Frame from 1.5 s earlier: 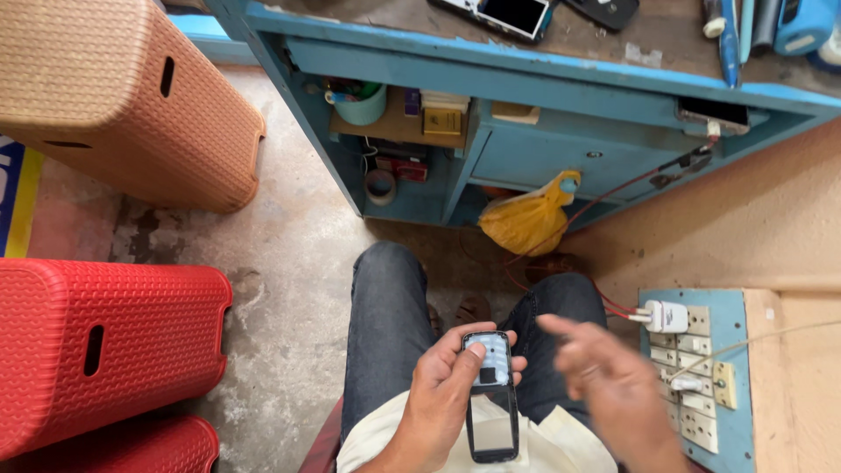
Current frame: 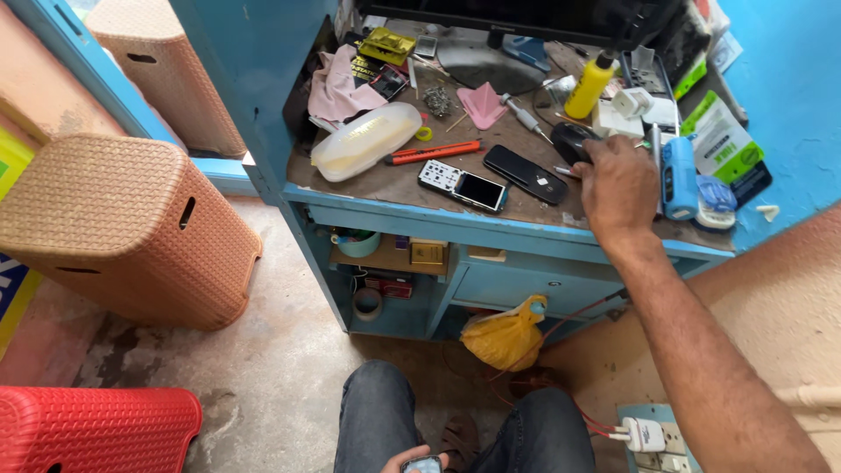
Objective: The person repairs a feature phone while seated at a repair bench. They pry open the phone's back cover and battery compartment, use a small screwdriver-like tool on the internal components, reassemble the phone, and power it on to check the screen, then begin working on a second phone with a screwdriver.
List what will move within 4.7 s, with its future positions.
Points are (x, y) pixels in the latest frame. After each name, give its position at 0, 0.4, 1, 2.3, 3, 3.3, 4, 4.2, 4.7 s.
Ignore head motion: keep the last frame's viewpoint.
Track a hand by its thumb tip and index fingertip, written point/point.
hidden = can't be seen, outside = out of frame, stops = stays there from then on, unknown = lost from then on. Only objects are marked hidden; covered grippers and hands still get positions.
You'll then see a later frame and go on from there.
black phone front housing with pale keypad: (423, 466) (430, 461) (439, 464) outside stops
orange utility knife: (434, 152) (434, 152) (572, 87) hidden hidden hidden hidden hidden hidden
left hand: (433, 435)/(442, 412) (434, 430)/(444, 410) (424, 437)/(438, 415) outside/(487, 468) outside/(492, 470) outside/(491, 472) outside/(486, 472) stops
right hand: (572, 163)/(576, 145) (466, 143)/(458, 132) (616, 107)/(630, 93) outside outside outside outside stops

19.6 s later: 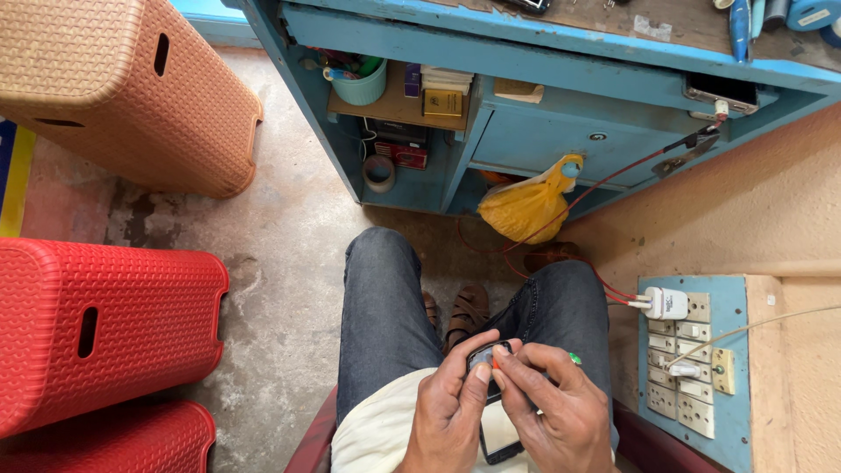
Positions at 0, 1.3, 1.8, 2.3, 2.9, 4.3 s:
left hand: (486, 364)/(497, 335) (484, 364)/(496, 338) (482, 365)/(494, 337) (480, 361)/(492, 332) (481, 363)/(495, 335) (472, 343)/(486, 349)
right hand: (499, 374)/(502, 349) (499, 376)/(503, 353) (496, 374)/(500, 351) (497, 377)/(502, 352) (495, 376)/(500, 350) (510, 374)/(519, 356)

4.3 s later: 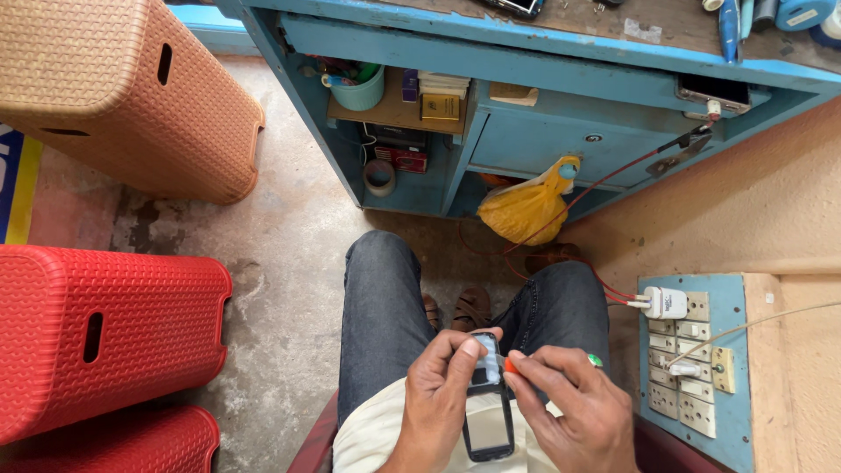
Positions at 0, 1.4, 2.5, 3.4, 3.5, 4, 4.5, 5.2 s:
orange utility knife: (510, 367) (491, 362) stops
left hand: (471, 344)/(486, 350) (473, 365)/(487, 328) stops
right hand: (510, 375)/(519, 356) (496, 374)/(500, 351) stops

